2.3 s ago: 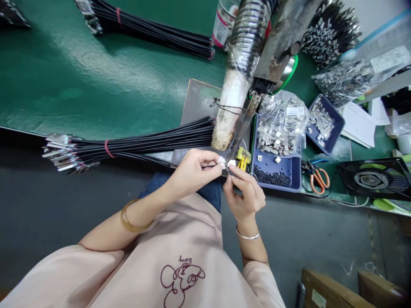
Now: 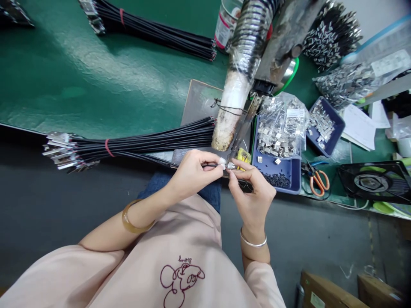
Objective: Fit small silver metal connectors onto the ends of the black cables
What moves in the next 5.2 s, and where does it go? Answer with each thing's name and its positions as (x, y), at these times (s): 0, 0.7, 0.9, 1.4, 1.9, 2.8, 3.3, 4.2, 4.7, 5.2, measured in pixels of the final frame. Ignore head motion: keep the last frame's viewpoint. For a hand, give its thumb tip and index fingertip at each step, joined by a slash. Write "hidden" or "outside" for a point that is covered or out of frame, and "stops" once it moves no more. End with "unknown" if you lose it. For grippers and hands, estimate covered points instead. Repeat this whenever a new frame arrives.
small silver connector: (231, 166) (230, 166) (230, 164) (230, 170) (230, 170) (230, 169) (230, 176) hidden hidden (232, 176)
left hand: (222, 168)/(220, 177) (221, 167)/(221, 174) (222, 166)/(222, 173) (220, 170)/(221, 177) (219, 171)/(223, 176) (220, 171)/(223, 178) (220, 175)/(214, 185) (214, 178)/(215, 181) (216, 178)/(213, 183) (222, 176)/(220, 181)
right hand: (232, 175)/(231, 179) (231, 171)/(227, 174) (230, 171)/(227, 174) (232, 174)/(230, 176) (231, 176)/(228, 179) (233, 175)/(232, 177) (231, 178)/(231, 180) (223, 179)/(222, 180) (226, 179)/(224, 185) (268, 163)/(269, 167)

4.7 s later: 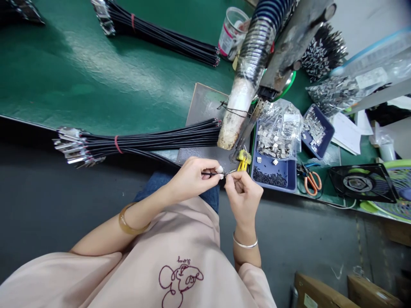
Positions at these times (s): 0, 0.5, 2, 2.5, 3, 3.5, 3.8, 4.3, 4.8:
small silver connector: hidden (235, 174) (232, 165) (233, 167) (231, 165) (231, 168) (232, 177) hidden hidden
thin solder wire: hidden hidden hidden hidden hidden hidden (269, 190) (255, 140) (257, 147)
left hand: (219, 175)/(217, 181) (226, 174)/(223, 179) (220, 172)/(217, 176) (224, 166)/(224, 172) (225, 165)/(224, 169) (224, 167)/(223, 172) (222, 175)/(222, 181) (214, 147)/(214, 152) (211, 156)/(217, 156)
right hand: (230, 177)/(227, 182) (267, 163)/(267, 167) (230, 169)/(228, 178) (248, 178)/(249, 173) (234, 170)/(234, 169) (236, 172)/(235, 175) (270, 191)/(276, 191) (259, 157)/(259, 161) (270, 167)/(276, 174)

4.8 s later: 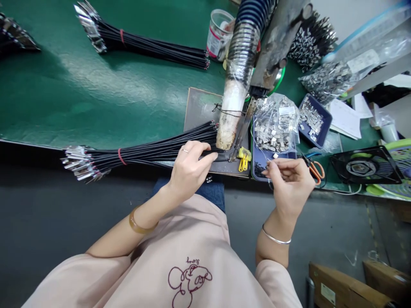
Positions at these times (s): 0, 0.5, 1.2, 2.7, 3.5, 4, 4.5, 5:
bundle of black cables with red band: (141, 153) (143, 160) (159, 135) (157, 137) stops
small silver connector: hidden hidden hidden (227, 169) (230, 168) (233, 166) (233, 162) (231, 166)
left hand: (212, 157)/(217, 157) (194, 154)/(189, 138) (206, 144)/(199, 140) (222, 170)/(215, 181) (225, 169)/(219, 178) (225, 168)/(223, 174) (226, 163)/(224, 170) (226, 164)/(225, 172)
right hand: (270, 162)/(276, 168) (266, 165)/(269, 167) (263, 168)/(265, 169) (231, 174)/(229, 174) (234, 175)/(232, 171) (242, 173)/(243, 172) (234, 170)/(234, 171) (233, 172)/(233, 173)

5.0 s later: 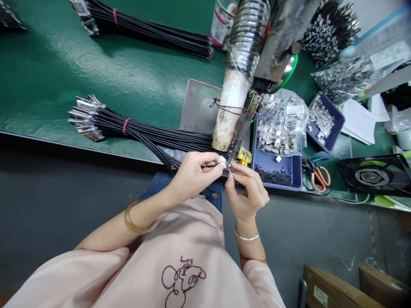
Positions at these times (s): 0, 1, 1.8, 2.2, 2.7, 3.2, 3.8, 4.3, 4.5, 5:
left hand: (222, 167)/(220, 175) (220, 166)/(224, 171) (221, 167)/(225, 172) (220, 170)/(221, 173) (222, 168)/(225, 170) (221, 168)/(224, 172) (215, 178)/(218, 182) (214, 178)/(213, 184) (211, 179)/(213, 186) (216, 179)/(217, 186)
right hand: (229, 175)/(229, 178) (231, 172)/(231, 176) (232, 172)/(232, 178) (230, 175)/(230, 179) (229, 169)/(229, 172) (228, 173)/(228, 178) (231, 176)/(232, 178) (223, 181)/(225, 183) (216, 179)/(222, 181) (231, 182)/(227, 187)

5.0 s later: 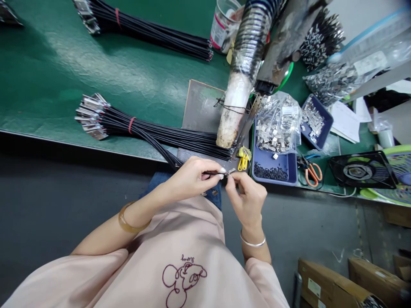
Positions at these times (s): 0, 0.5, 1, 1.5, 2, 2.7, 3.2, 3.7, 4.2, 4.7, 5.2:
small silver connector: (231, 171) (236, 177) (233, 164) (233, 165) (233, 166) (231, 165) (230, 164) (230, 167) (228, 188) (224, 188) (225, 189)
thin solder wire: hidden hidden hidden hidden hidden hidden hidden hidden (251, 171) (255, 183) (267, 187)
left hand: (220, 175)/(221, 181) (230, 177)/(224, 184) (221, 170)/(219, 174) (221, 171)/(219, 176) (223, 171)/(226, 174) (224, 166)/(223, 172) (225, 164)/(226, 169) (225, 168)/(227, 173) (229, 189)/(225, 194) (205, 176)/(201, 187) (221, 188)/(218, 196)
right hand: (234, 178)/(230, 182) (261, 162)/(261, 165) (242, 173)/(238, 174) (236, 169)/(230, 176) (238, 172)/(238, 174) (236, 168)/(238, 170) (236, 165)/(236, 167) (238, 172)/(239, 174) (235, 195)/(231, 188) (241, 199)/(236, 193) (229, 199)/(225, 196)

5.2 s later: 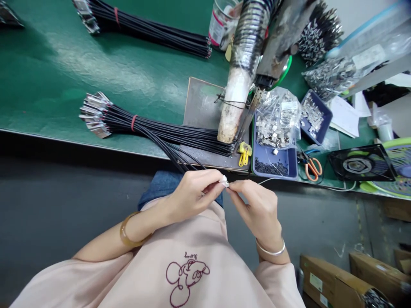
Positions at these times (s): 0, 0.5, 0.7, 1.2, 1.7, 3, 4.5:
small silver connector: hidden hidden hidden (257, 165) (231, 163) (234, 163) (235, 156)
thin solder wire: (268, 180) hidden hidden hidden hidden (277, 165) (275, 166)
left hand: (223, 182)/(221, 190) (213, 144)/(210, 153) (212, 143)/(212, 150) (222, 167)/(227, 168) (226, 164)/(223, 171) (227, 164)/(227, 168) (227, 160)/(225, 166)
right hand: (231, 193)/(227, 190) (285, 156)/(285, 161) (274, 150)/(275, 154) (261, 164)/(262, 169) (234, 167)/(232, 165) (237, 171)/(238, 169) (232, 168)/(232, 169)

